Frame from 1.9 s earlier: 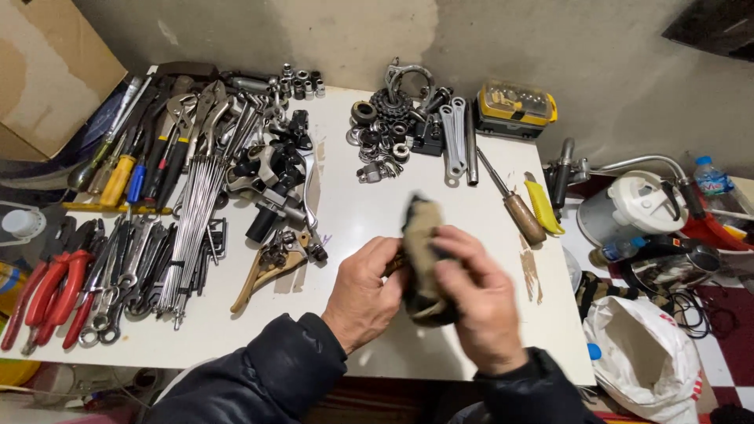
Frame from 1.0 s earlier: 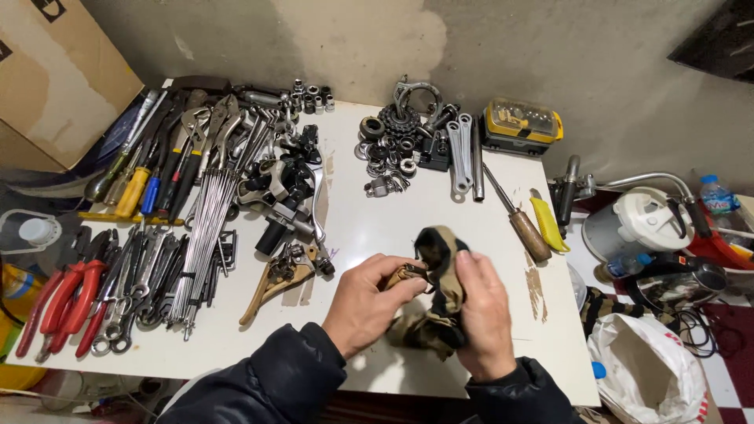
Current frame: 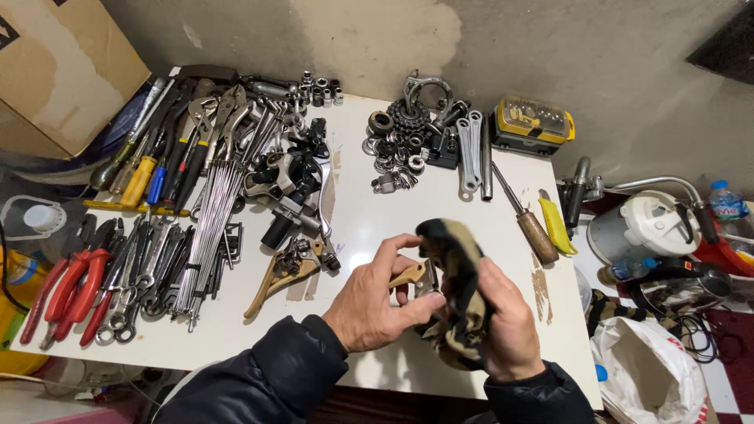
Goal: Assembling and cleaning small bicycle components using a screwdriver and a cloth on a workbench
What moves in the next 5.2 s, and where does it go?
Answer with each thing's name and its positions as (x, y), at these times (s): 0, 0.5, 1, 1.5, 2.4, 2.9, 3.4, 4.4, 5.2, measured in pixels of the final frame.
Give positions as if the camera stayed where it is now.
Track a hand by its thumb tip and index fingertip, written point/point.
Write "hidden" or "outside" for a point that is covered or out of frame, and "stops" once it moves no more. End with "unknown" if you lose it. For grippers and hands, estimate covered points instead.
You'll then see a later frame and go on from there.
camouflage cloth: (456, 292) (442, 307) (437, 311) (439, 313) (433, 311) (433, 309) (430, 312) (426, 311) (428, 306)
gold bicycle brake lever: (412, 277) (407, 285) (404, 285) (406, 284) (403, 285) (405, 287) (403, 286) (414, 292) (413, 286)
left hand: (439, 299)/(423, 244) (438, 298)/(420, 251) (440, 298)/(420, 248) (440, 295)/(424, 250) (436, 294)/(416, 245) (440, 292)/(425, 254) (437, 287)/(424, 257) (436, 282)/(426, 272) (430, 278)/(421, 255)
right hand: (479, 267)/(447, 247) (454, 273)/(423, 264) (444, 280)/(419, 258) (443, 279)/(419, 256) (443, 277)/(429, 277) (439, 271)/(429, 266) (443, 278)/(429, 270) (438, 271)/(424, 274) (441, 278)/(424, 270)

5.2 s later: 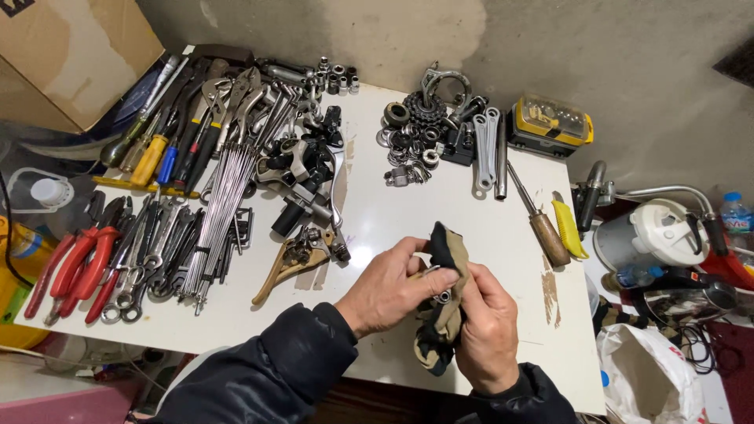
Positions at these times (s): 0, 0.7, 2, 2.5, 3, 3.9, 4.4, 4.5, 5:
camouflage cloth: (444, 302) (440, 302) (444, 302) (433, 307) (433, 311) (434, 311) (453, 289) (446, 292) (428, 293)
gold bicycle brake lever: (431, 280) (430, 276) (416, 296) (408, 306) (407, 306) (411, 298) (415, 277) (413, 279) (402, 307)
left hand: (453, 273)/(440, 250) (453, 270)/(438, 275) (440, 241)/(440, 291) (438, 245)/(441, 303) (438, 244)/(444, 301) (439, 239)/(442, 287) (410, 225)/(433, 263) (408, 225)/(434, 258) (423, 238)/(436, 268)
right hand: (460, 274)/(442, 265) (454, 266)/(438, 266) (456, 266)/(443, 270) (441, 272)/(440, 298) (443, 267)/(427, 281) (433, 282)/(431, 286) (485, 256)/(477, 247) (468, 271)/(461, 263) (438, 287)/(437, 262)

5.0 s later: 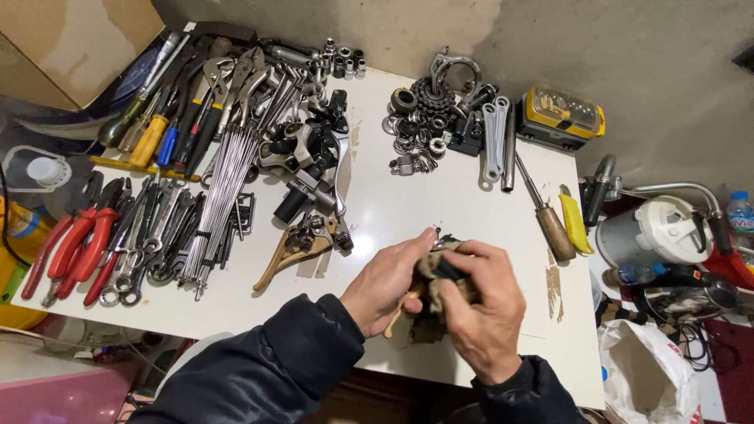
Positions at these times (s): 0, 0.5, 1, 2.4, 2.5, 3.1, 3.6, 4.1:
camouflage cloth: (436, 286) (438, 280) (434, 284) (451, 280) (450, 274) (434, 279) (445, 277) (443, 278)
gold bicycle brake lever: (408, 299) (407, 303) (408, 304) (424, 296) (422, 294) (414, 298) (422, 296) (412, 305)
right hand: (446, 280)/(446, 255) (442, 280)/(442, 258) (434, 274)/(432, 264) (463, 262)/(462, 254) (456, 263)/(458, 259) (444, 268)/(447, 260) (453, 260)/(453, 248) (442, 265)/(459, 240)

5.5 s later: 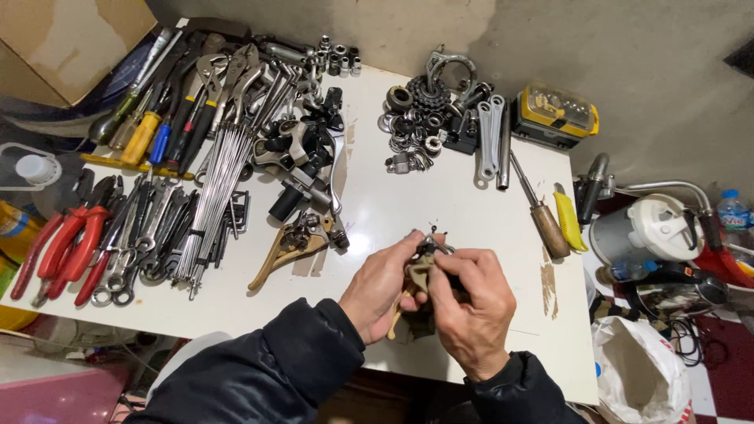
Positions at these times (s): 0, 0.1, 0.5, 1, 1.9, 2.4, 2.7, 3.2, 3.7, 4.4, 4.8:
camouflage cloth: (424, 285) (430, 287) (437, 280) (428, 285) (441, 278) (466, 277) (441, 289) (453, 300) (476, 279) (455, 303) (468, 296)
gold bicycle brake lever: (406, 292) (411, 287) (418, 291) (411, 300) (421, 284) (421, 271) (445, 260) (437, 274) (447, 264) (435, 275) (447, 279)
left hand: (419, 233)/(447, 242) (417, 229)/(447, 240) (424, 234)/(440, 265) (422, 234)/(454, 245) (425, 233)/(439, 259) (425, 231)/(436, 260) (446, 256)/(446, 256) (464, 287)/(441, 262) (468, 287)/(458, 247) (460, 305)/(447, 242) (462, 305)/(457, 246)
right hand: (439, 267)/(434, 261) (443, 257)/(439, 255) (454, 253)/(451, 250) (441, 266)/(438, 254) (457, 249)/(453, 242) (496, 241)/(499, 228) (464, 249)/(458, 230) (468, 254)/(456, 258) (499, 264)/(468, 248) (467, 270)/(448, 252) (486, 252)/(478, 250)

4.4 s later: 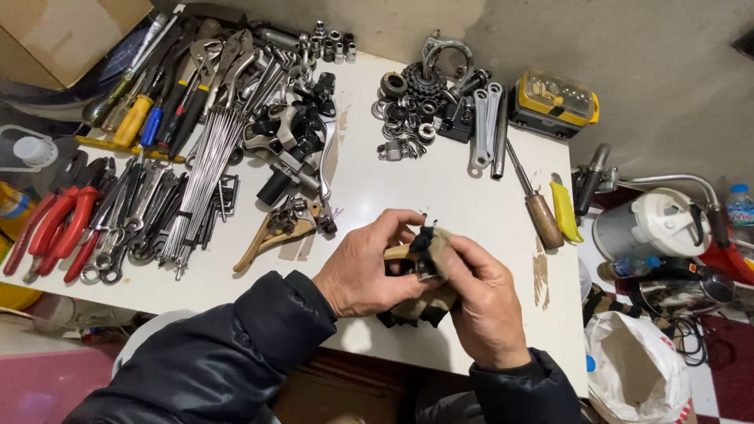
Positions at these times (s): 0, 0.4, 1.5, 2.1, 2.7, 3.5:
camouflage cloth: (429, 283) (444, 277) (427, 275) (437, 262) (444, 262) (445, 259)
gold bicycle brake lever: (409, 254) (421, 259) (412, 263) (416, 258) (430, 268) (417, 261)
left hand: (433, 284)/(422, 222) (435, 284)/(432, 225) (412, 272)/(410, 243) (420, 278)/(420, 227) (424, 282)/(426, 241) (425, 282)/(428, 235)
right hand: (440, 249)/(424, 232) (463, 233)/(456, 231) (413, 271)/(416, 240) (450, 257)/(449, 248) (437, 260)/(451, 251) (443, 251)/(451, 247)

